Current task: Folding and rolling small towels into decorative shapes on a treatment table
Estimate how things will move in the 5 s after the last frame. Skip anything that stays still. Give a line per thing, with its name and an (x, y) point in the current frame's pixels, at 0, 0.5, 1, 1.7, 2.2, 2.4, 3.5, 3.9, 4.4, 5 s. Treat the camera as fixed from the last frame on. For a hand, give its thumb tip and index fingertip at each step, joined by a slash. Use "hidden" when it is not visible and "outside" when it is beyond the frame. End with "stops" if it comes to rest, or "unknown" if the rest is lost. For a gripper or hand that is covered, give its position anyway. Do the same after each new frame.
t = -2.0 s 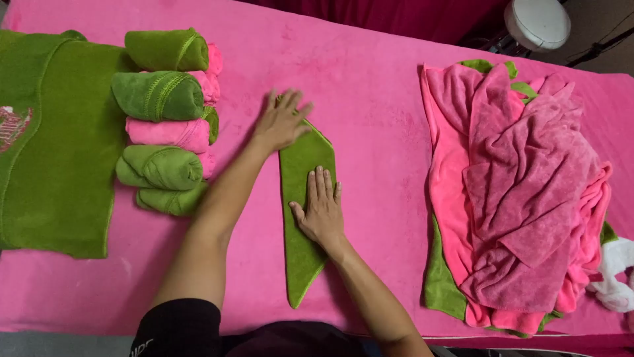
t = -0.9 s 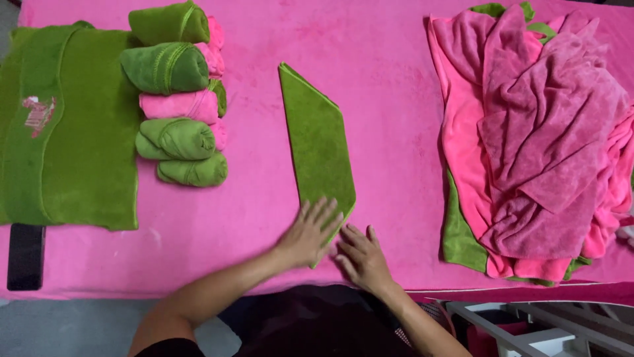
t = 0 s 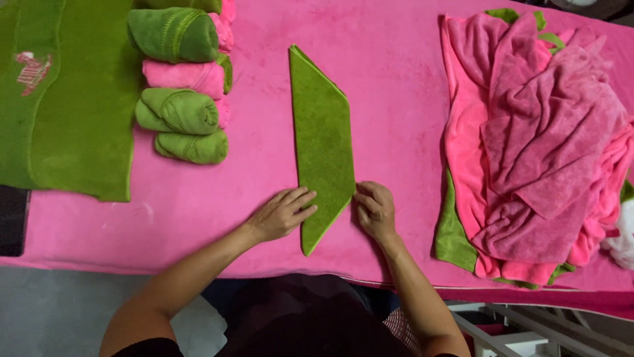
small green towel: (322, 149) (322, 148) (322, 139) (324, 135) (324, 136) (324, 136) (324, 135) (324, 136) (322, 131) (322, 130)
left hand: (301, 216)/(317, 207) (300, 224)/(328, 210) (315, 179)/(312, 182) (309, 177)/(300, 174) (309, 182)/(309, 166) (310, 181)/(310, 165) (312, 186)/(320, 169) (317, 194)/(322, 177) (321, 200)/(314, 180) (313, 189)/(306, 182)
right hand: (359, 198)/(352, 196) (359, 198)/(355, 196) (343, 202)/(347, 187) (334, 198)/(347, 197) (335, 190)/(348, 198) (336, 190)/(348, 198) (331, 201)/(326, 189) (326, 202)/(323, 186) (325, 191)/(325, 183) (342, 190)/(344, 185)

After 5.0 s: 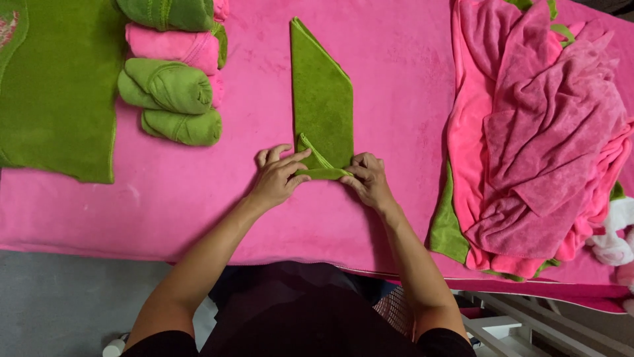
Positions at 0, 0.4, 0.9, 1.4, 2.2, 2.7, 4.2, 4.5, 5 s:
small green towel: (323, 114) (323, 114) (324, 114) (323, 111) (323, 104) (323, 103) (318, 85) (312, 82) (308, 65)
left hand: (311, 176)/(304, 169) (310, 169)/(303, 170) (314, 182)/(310, 169) (314, 177)/(310, 162) (310, 168)/(313, 148) (309, 157)/(313, 143) (305, 131)/(308, 112) (302, 124)/(305, 108) (298, 108)/(303, 86)
right hand: (340, 178)/(343, 173) (338, 168)/(347, 174) (330, 180)/(327, 171) (332, 169)/(331, 161) (319, 163)/(318, 150) (308, 160)/(312, 144) (311, 117)/(310, 111) (302, 130)/(306, 109) (306, 87)/(310, 82)

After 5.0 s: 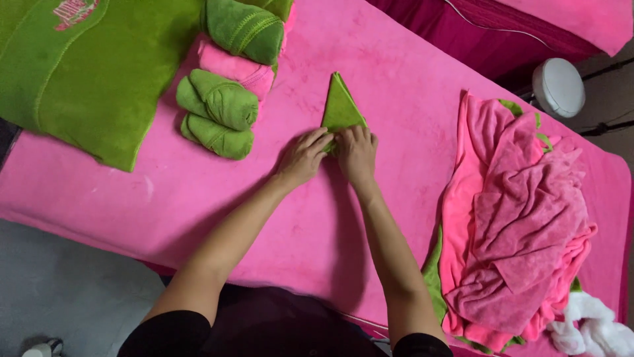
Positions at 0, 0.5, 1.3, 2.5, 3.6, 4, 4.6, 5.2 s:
small green towel: (343, 119) (348, 114) (343, 99) (334, 181) (334, 197) (333, 198) (329, 199) (328, 193)
left hand: (324, 152)/(335, 135) (321, 148)/(334, 124) (324, 148)/(322, 117) (355, 199)/(334, 175) (333, 197)/(332, 193) (327, 209)/(326, 204) (317, 216)/(322, 216) (323, 212)/(320, 213)
right hand: (336, 136)/(340, 133) (332, 137)/(340, 124) (336, 112)/(346, 102) (347, 174)/(335, 191) (334, 228)/(334, 211) (337, 224)/(330, 222) (335, 224)/(330, 223) (333, 210)/(339, 206)

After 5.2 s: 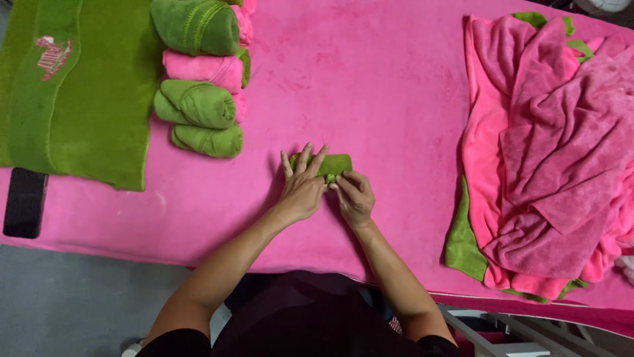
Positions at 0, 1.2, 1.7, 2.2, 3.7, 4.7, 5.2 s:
left hand: (325, 187)/(323, 188) (315, 190)/(317, 179) (319, 190)/(321, 181) (329, 192)/(321, 180) (334, 189)/(331, 144) (338, 173)/(331, 138) (355, 179)/(335, 144)
right hand: (334, 182)/(338, 176) (316, 188)/(324, 184) (319, 194)/(323, 179) (326, 189)/(330, 177) (337, 182)/(339, 176) (339, 176)/(351, 139) (375, 165)/(377, 161)

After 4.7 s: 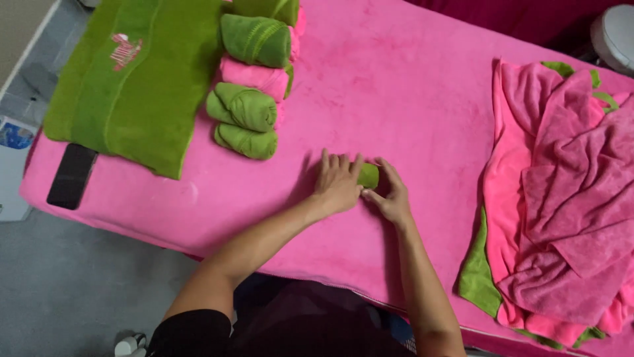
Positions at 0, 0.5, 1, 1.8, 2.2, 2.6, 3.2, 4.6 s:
small green towel: (357, 176) (349, 173) (346, 164) (241, 74) (251, 74) (256, 72) stops
small dusty pink towel: (588, 196) (588, 196) (588, 196) (588, 196) (588, 196) (588, 196) (588, 196) outside
left hand: (362, 188)/(360, 155) (376, 197)/(361, 162) (356, 170)/(347, 134) (218, 52)/(194, 58) (281, 93)/(245, 45) (244, 32)/(242, 8) (285, 58)/(279, 12) (282, 192)/(270, 189)
right hand: (363, 192)/(379, 158) (398, 185)/(401, 182) (399, 183)/(400, 183) (399, 182)/(400, 182) (399, 182)/(400, 182) (398, 181)/(400, 182) (402, 178)/(402, 180) (610, 241)/(620, 262)

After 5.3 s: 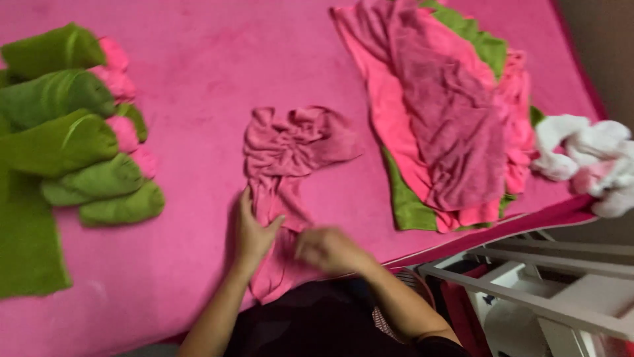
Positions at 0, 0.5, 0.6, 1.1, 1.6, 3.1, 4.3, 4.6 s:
small dusty pink towel: (289, 169) (279, 172) (276, 176) (291, 177) (289, 192) (267, 164) (277, 212) (278, 208)
left hand: (283, 217)/(244, 186) (268, 212)/(264, 209) (252, 215)/(252, 215) (228, 274)/(227, 287) (281, 187)/(272, 182) (229, 256)/(220, 238) (211, 167)/(207, 167) (204, 162)/(194, 156)
right hand: (298, 255)/(296, 255) (348, 153)/(342, 140) (358, 160)/(355, 142) (365, 101)/(375, 70) (322, 189)/(327, 184) (366, 194)/(370, 184) (330, 156)/(332, 137) (320, 138)/(323, 132)

